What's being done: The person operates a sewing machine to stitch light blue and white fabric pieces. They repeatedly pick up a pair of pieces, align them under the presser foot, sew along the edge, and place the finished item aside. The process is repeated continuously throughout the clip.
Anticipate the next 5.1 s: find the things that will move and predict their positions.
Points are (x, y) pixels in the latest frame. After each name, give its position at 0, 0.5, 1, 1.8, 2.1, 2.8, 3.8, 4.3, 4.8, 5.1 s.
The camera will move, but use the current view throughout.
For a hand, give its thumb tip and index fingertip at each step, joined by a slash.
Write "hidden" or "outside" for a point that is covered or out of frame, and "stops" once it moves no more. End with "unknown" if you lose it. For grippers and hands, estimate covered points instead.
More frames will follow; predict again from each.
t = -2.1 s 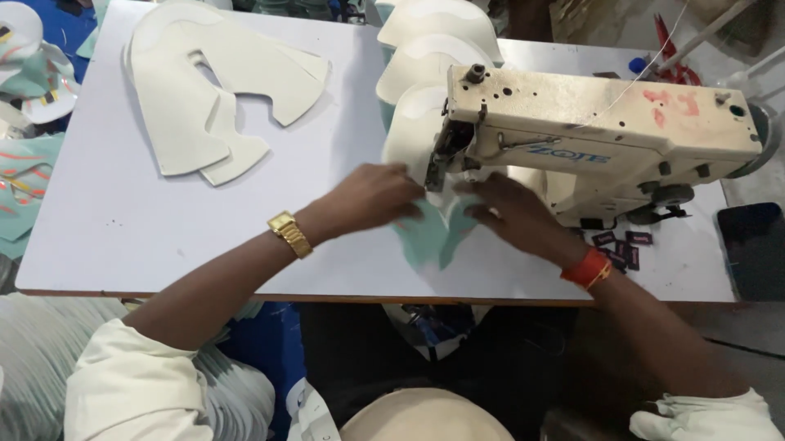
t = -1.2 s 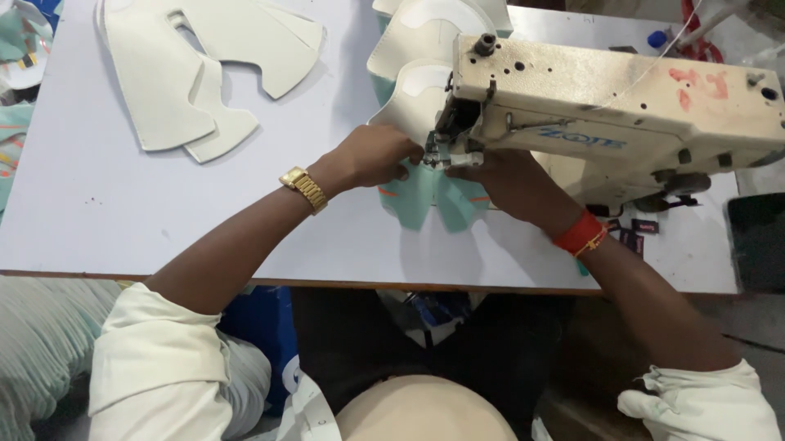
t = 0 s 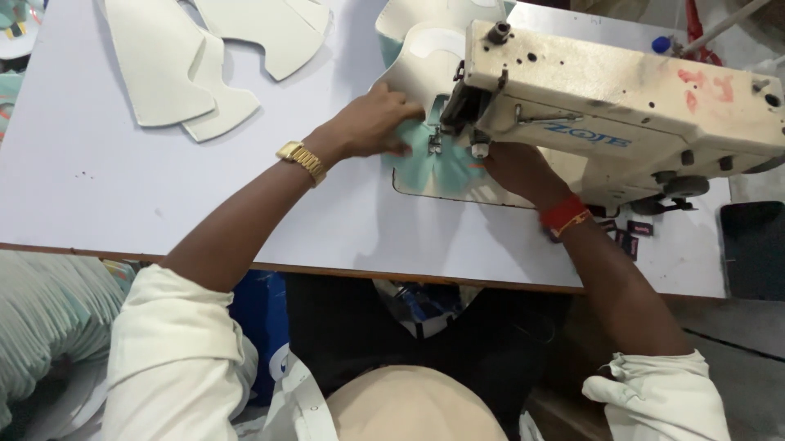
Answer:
white and light blue shoe upper: (429, 108) (424, 93) (413, 96) (435, 19) stops
white and light blue shoe upper: (157, 43) (157, 43) (157, 43) (147, 20) (160, 10) (426, 92) (465, 140) (452, 133) (442, 124) (441, 122)
left hand: (406, 157)/(418, 120) (408, 163)/(421, 99) (407, 152)/(417, 91) (194, 58)/(121, 42) (177, 69)/(129, 49) (393, 97)/(386, 56) (422, 170)/(429, 154) (420, 161)/(433, 160) (415, 149)/(431, 146) (414, 148)/(430, 142)
right hand: (477, 156)/(488, 156) (458, 172)/(479, 157) (465, 164)/(467, 141) (465, 193)/(499, 150) (467, 196)/(498, 151) (520, 142)/(551, 120) (502, 188)/(491, 161) (508, 176)/(470, 161) (494, 166)/(462, 155) (473, 155)/(467, 137)

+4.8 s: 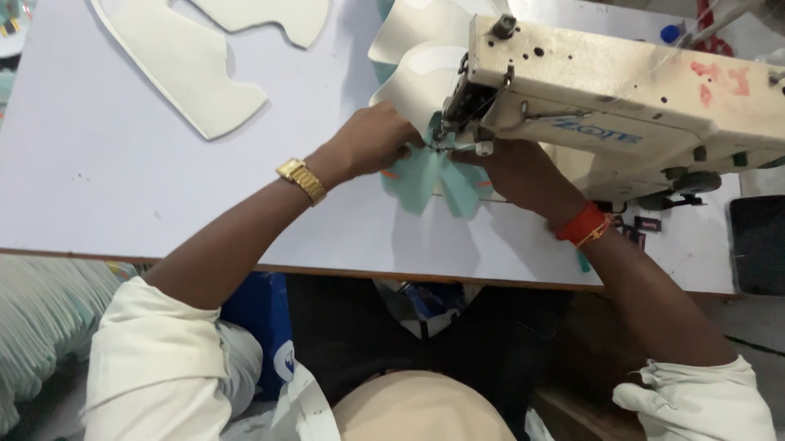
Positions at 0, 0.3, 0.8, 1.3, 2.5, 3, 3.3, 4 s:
white and light blue shoe upper: (424, 126) (425, 124) (423, 119) (423, 105) (411, 93) (407, 91) (435, 40) (435, 40)
white and light blue shoe upper: (182, 51) (182, 51) (182, 51) (182, 51) (182, 51) (182, 51) (207, 32) outside
left hand: (403, 150)/(419, 147) (402, 149)/(418, 143) (396, 143)/(416, 139) (402, 173)/(421, 116) (402, 155)/(417, 90) (397, 147)/(407, 86) (215, 47)/(133, 14) outside
right hand: (484, 167)/(451, 156) (462, 156)/(455, 137) (483, 155)/(481, 146) (463, 165)/(479, 147) (455, 158)/(458, 133) (463, 165)/(457, 151) (465, 203)/(494, 155) (475, 208)/(502, 164)

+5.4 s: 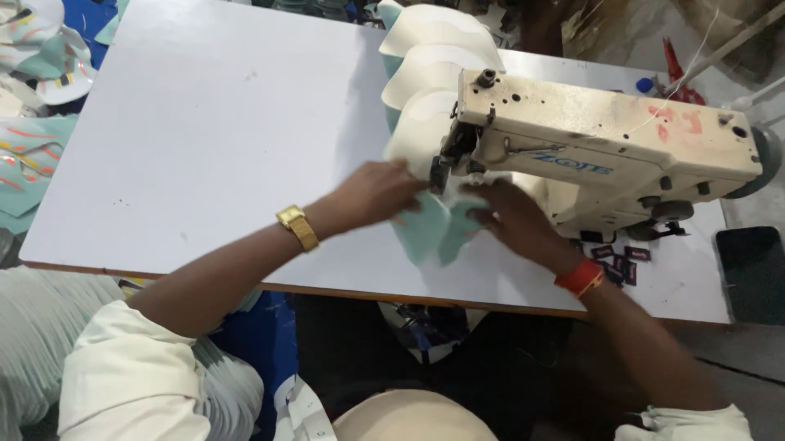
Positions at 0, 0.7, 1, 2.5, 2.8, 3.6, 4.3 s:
white and light blue shoe upper: (427, 172) (422, 159) (416, 159) (451, 166) (432, 186) (435, 145) (426, 133)
left hand: (419, 213)/(416, 199) (404, 191)/(415, 185) (401, 189)/(412, 187) (432, 189)/(431, 188) (412, 213)/(419, 209) (409, 176)/(422, 172) (404, 162)/(422, 161)
right hand: (472, 218)/(463, 192) (475, 200)/(447, 190) (461, 200)/(442, 190) (499, 237)/(489, 229) (477, 218)/(466, 207) (476, 199)/(465, 182) (471, 171)/(470, 160)

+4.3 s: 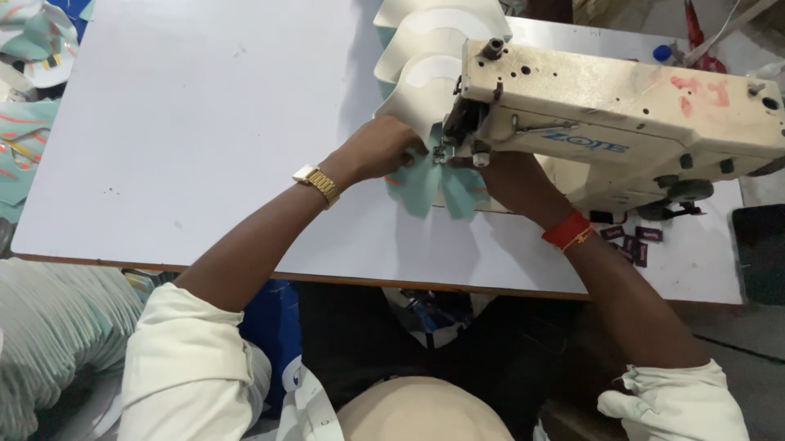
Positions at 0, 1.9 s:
white and light blue shoe upper: (427, 129) (431, 110)
left hand: (405, 156)/(423, 155) (410, 167)/(428, 116)
right hand: (474, 164)/(472, 153) (461, 179)/(462, 151)

